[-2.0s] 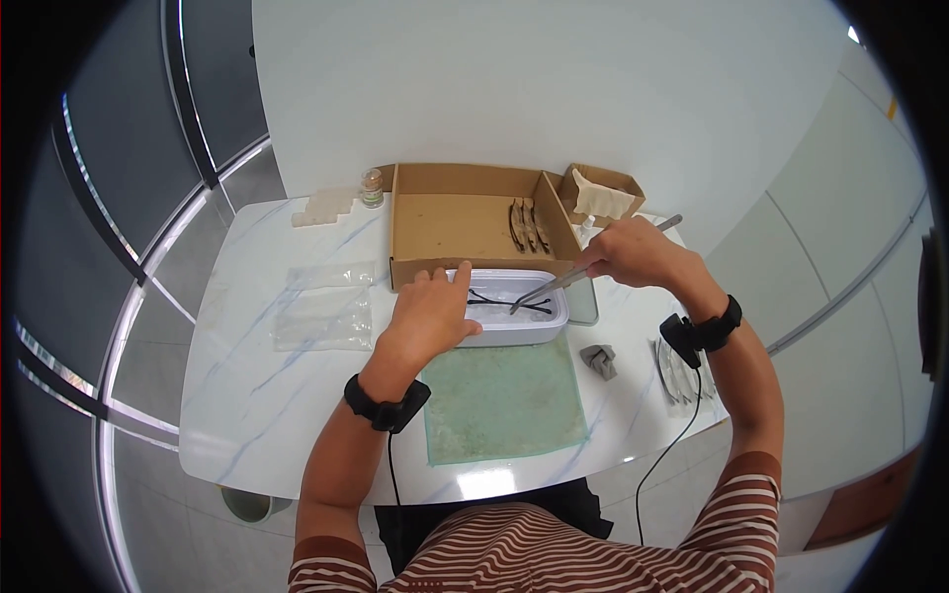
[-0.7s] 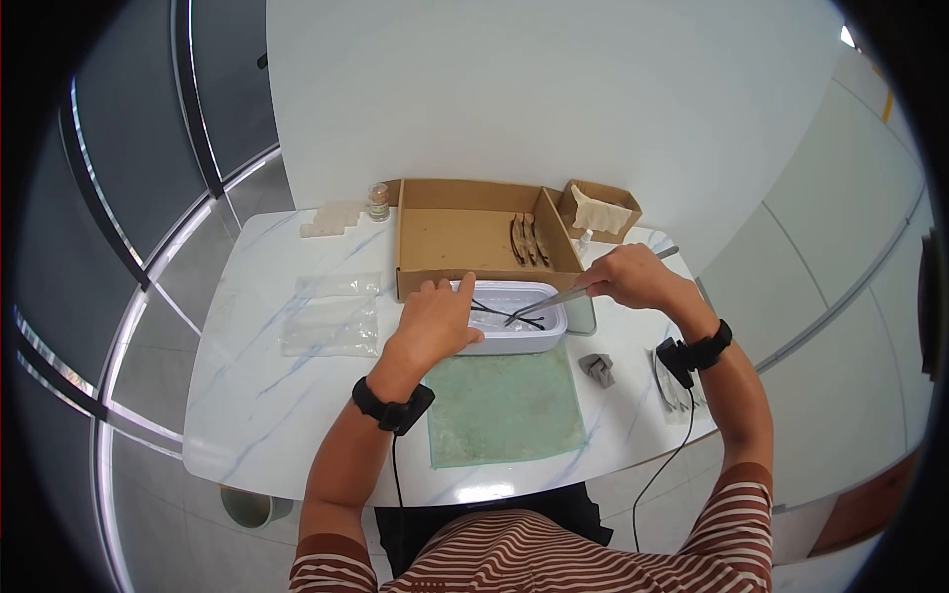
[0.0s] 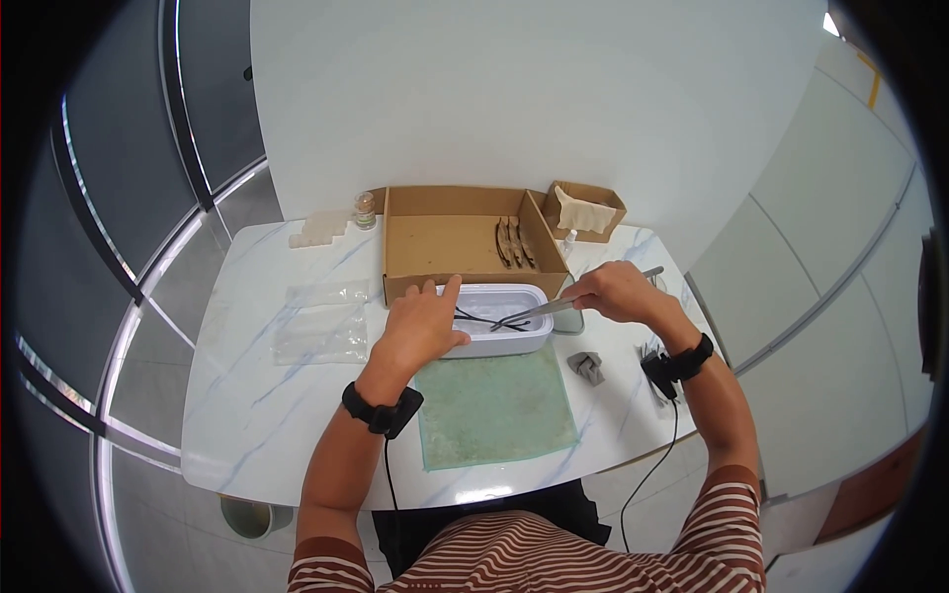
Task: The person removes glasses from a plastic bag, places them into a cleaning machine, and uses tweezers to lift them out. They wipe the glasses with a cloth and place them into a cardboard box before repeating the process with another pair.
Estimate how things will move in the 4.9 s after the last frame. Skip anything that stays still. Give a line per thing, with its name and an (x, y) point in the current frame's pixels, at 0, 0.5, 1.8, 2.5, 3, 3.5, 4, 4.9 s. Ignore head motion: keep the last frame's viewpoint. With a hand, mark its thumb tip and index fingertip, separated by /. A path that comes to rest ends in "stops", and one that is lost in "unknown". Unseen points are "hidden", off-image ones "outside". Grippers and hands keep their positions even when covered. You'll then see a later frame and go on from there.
long metal tweezers: (575, 299) (575, 309) (585, 293) (583, 295) (575, 321) (577, 369) (618, 308) (621, 339)
black-armed glasses: (491, 322) (490, 284) (488, 253) (488, 257) (486, 298) (485, 385) (489, 386) (493, 386)
left hand: (462, 340)/(451, 278) (465, 340)/(445, 280) (470, 343)/(454, 295) (468, 342)/(450, 297) (450, 343)/(446, 303) (445, 345)/(444, 309) (450, 346)/(448, 307) (466, 373)/(465, 367)
right hand: (579, 304)/(568, 298) (580, 320)/(574, 305) (579, 313)/(572, 298) (577, 313)/(569, 300) (594, 331)/(587, 314) (588, 376)/(575, 361) (616, 322)/(620, 313) (593, 355)/(591, 346)

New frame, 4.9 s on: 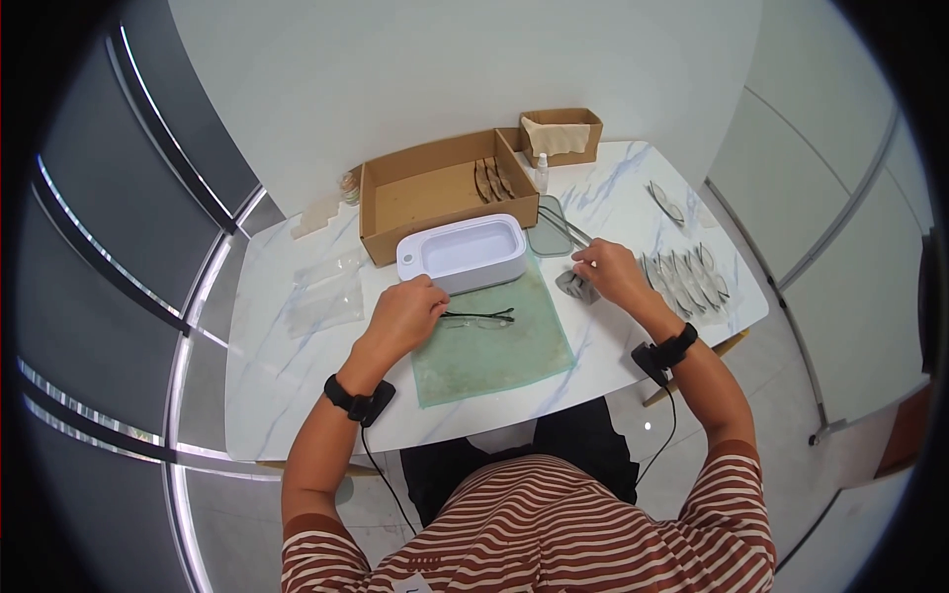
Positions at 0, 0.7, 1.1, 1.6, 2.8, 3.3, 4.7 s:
small gray cloth: (575, 285) (466, 317) (480, 318) (504, 301) (547, 294) (475, 327) (575, 287)
left hand: (441, 308)/(440, 303) (449, 326)/(448, 321) (451, 327)/(448, 325) (452, 328)/(448, 324) (465, 329)/(462, 323) (469, 342)/(462, 340) (464, 345)/(459, 346)
right hand: (577, 271)/(576, 263) (476, 317)/(474, 308) (489, 312)/(485, 311) (521, 304)/(510, 305) (560, 296)/(549, 287) (486, 329)/(480, 323) (500, 321)/(496, 313)

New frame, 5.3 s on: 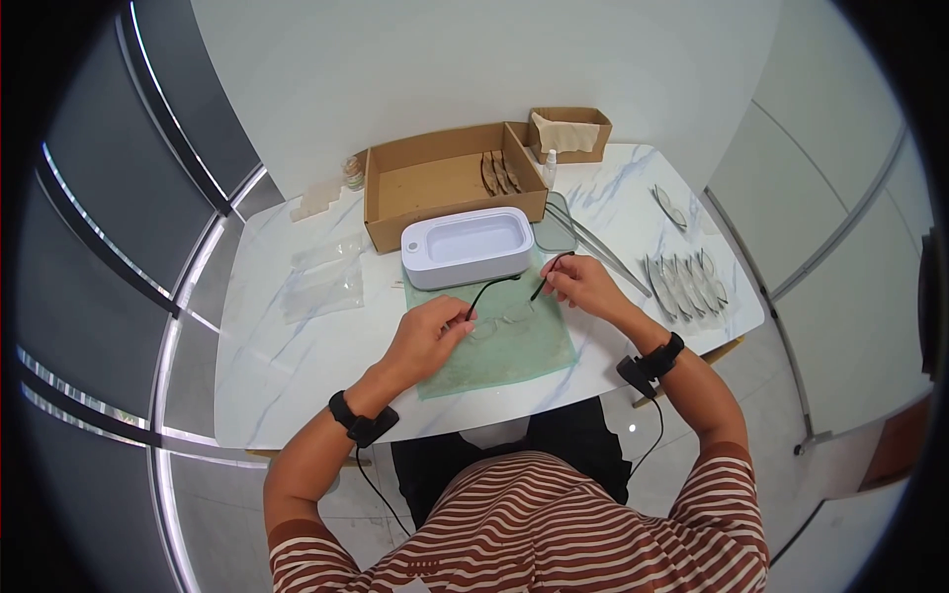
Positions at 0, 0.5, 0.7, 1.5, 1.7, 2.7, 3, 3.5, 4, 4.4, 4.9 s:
black-armed glasses: (504, 307) (502, 291) (502, 294) (503, 301) (509, 303) (522, 295) (516, 295) (513, 300) (508, 306) (511, 303) (504, 307)
small gray cloth: (573, 284) (566, 284) (575, 285) (527, 281) (547, 252) (522, 316) (517, 296) (530, 301) (515, 311) (504, 326) (529, 334)
left hand: (469, 329)/(468, 318) (483, 320)/(483, 307) (483, 321)/(483, 308) (488, 323)/(490, 306) (493, 325)/(497, 307) (507, 317)/(506, 296) (500, 319)/(499, 301) (493, 325)/(496, 303) (491, 328)/(494, 306) (493, 329)/(498, 305) (482, 330)/(488, 304)
right hand: (554, 278)/(547, 280) (568, 285)/(573, 276) (569, 288)/(572, 280) (540, 295)/(525, 287) (548, 279)/(535, 270) (523, 309)/(513, 295) (536, 286)/(524, 269) (543, 290)/(530, 275) (529, 313)/(513, 302) (517, 322)/(502, 302) (537, 327)/(522, 294)

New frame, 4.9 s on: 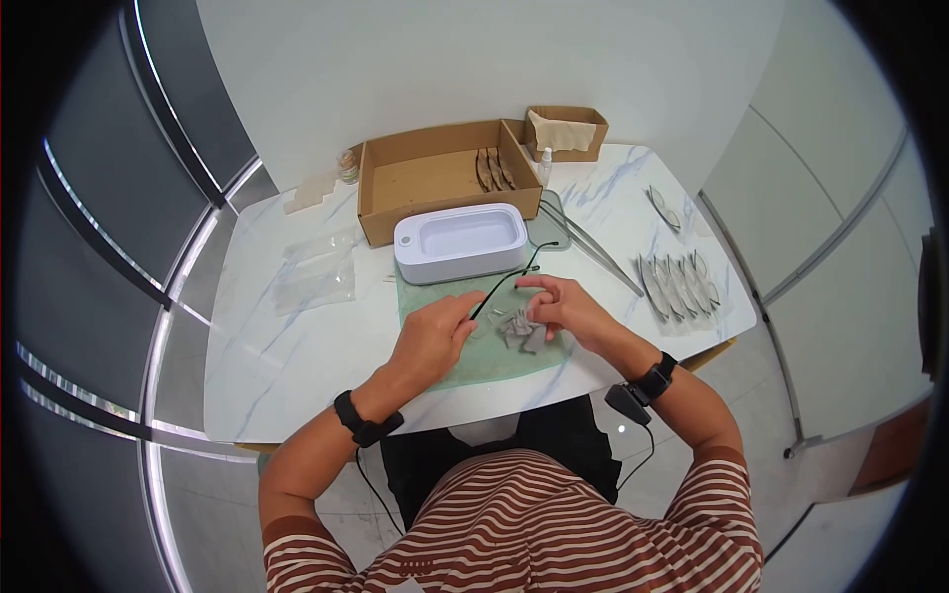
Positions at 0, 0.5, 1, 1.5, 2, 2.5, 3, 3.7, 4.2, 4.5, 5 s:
black-armed glasses: (495, 302) (495, 312) (497, 312) (501, 313) (481, 303) (451, 194) (454, 159) (469, 179) (469, 169) stops
small gray cloth: (520, 331) (523, 340) (525, 338) (518, 284) (536, 289) (552, 293) stops
left hand: (473, 326)/(480, 299) (465, 334)/(472, 321) (475, 323)/(473, 314) (499, 322)/(503, 329) (487, 297)/(496, 299) (448, 204)/(449, 210) (447, 163)/(447, 170) (461, 191)/(460, 195) (472, 144)/(471, 149) (544, 203)/(546, 208) (627, 306)/(638, 288)
right hand: (528, 323)/(514, 290) (528, 330)/(507, 287) (531, 325)/(508, 296) (534, 280)/(519, 263) (512, 354)/(484, 350) (582, 261)/(571, 244) (528, 177)/(522, 169) (528, 176)/(522, 169) (525, 175)/(521, 169) (544, 219)/(548, 221) (673, 252)/(670, 241)

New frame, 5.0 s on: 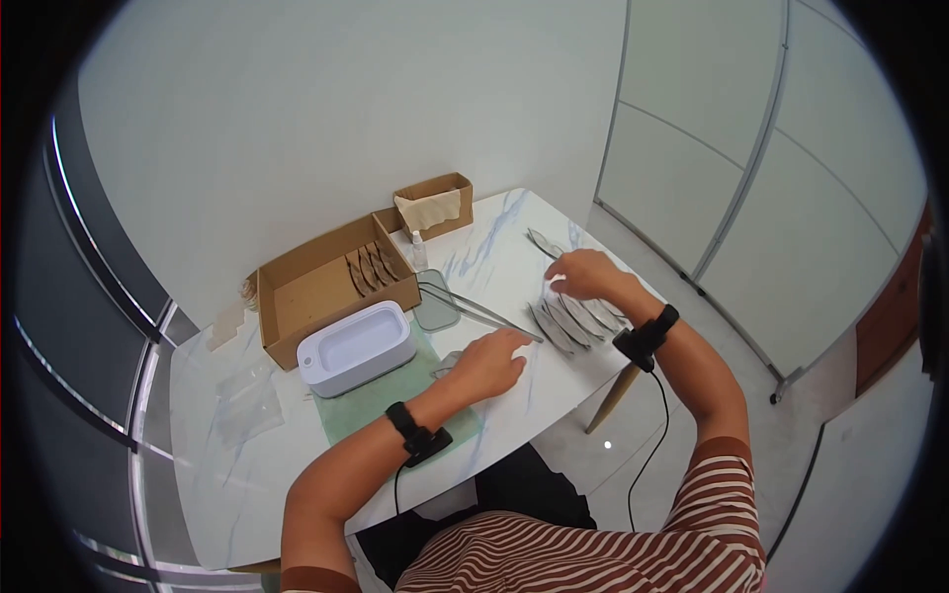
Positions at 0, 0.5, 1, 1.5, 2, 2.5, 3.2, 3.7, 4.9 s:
black-armed glasses: (544, 243) (547, 246) (436, 234) (283, 295) (289, 298) (298, 301) (309, 294) (330, 281) (352, 333)
clear plastic bag: (547, 245) (551, 248) (441, 232) (288, 291) (291, 296) (299, 297) (294, 300) (228, 384) (238, 384)
left hand: (519, 361)/(527, 340) (543, 352)/(545, 330) (413, 325)/(411, 306) (255, 298)/(264, 297) (254, 304)/(265, 302) (267, 304)/(277, 302) (242, 319)/(254, 318) (186, 390)/(194, 392) (200, 380)/(197, 383)
right hand: (556, 291)/(551, 281) (557, 263)/(560, 259) (462, 251)/(455, 236) (338, 276)/(330, 265) (328, 297)/(323, 288) (331, 301)/(328, 286) (345, 281)/(343, 274) (363, 263)/(361, 258) (374, 308)/(373, 305)

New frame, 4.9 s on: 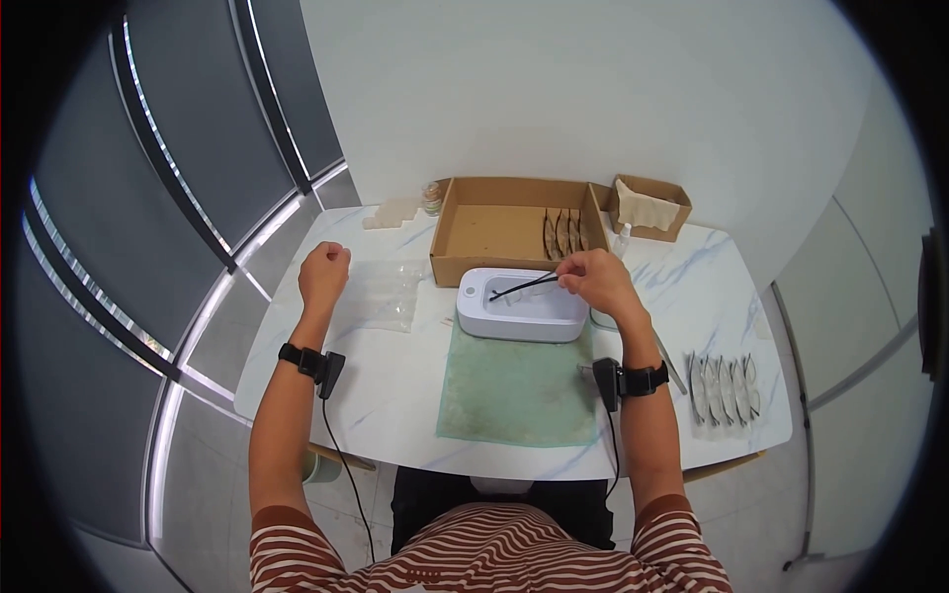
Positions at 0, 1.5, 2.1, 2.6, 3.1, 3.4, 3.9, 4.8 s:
long metal tweezers: (663, 356) (663, 356) (663, 356) (639, 324) (598, 293) (578, 291) (586, 303) (584, 302)
black-armed glasses: (528, 288) (526, 306) (526, 306) (526, 306) (526, 306) (526, 306) (525, 312) (530, 305)
left hand: (345, 252)/(338, 252) (462, 314)/(473, 288) (458, 237)/(448, 242) (417, 217)/(391, 250) (466, 281)/(454, 266) (477, 312)/(474, 271) (484, 326)/(482, 274) (484, 323)/(482, 275)
right hand: (566, 278)/(565, 274) (583, 255)/(578, 256) (652, 295)/(651, 286) (643, 342)/(655, 330) (631, 310)/(633, 290) (606, 302)/(613, 294) (608, 321)/(608, 308) (604, 318)/(605, 304)

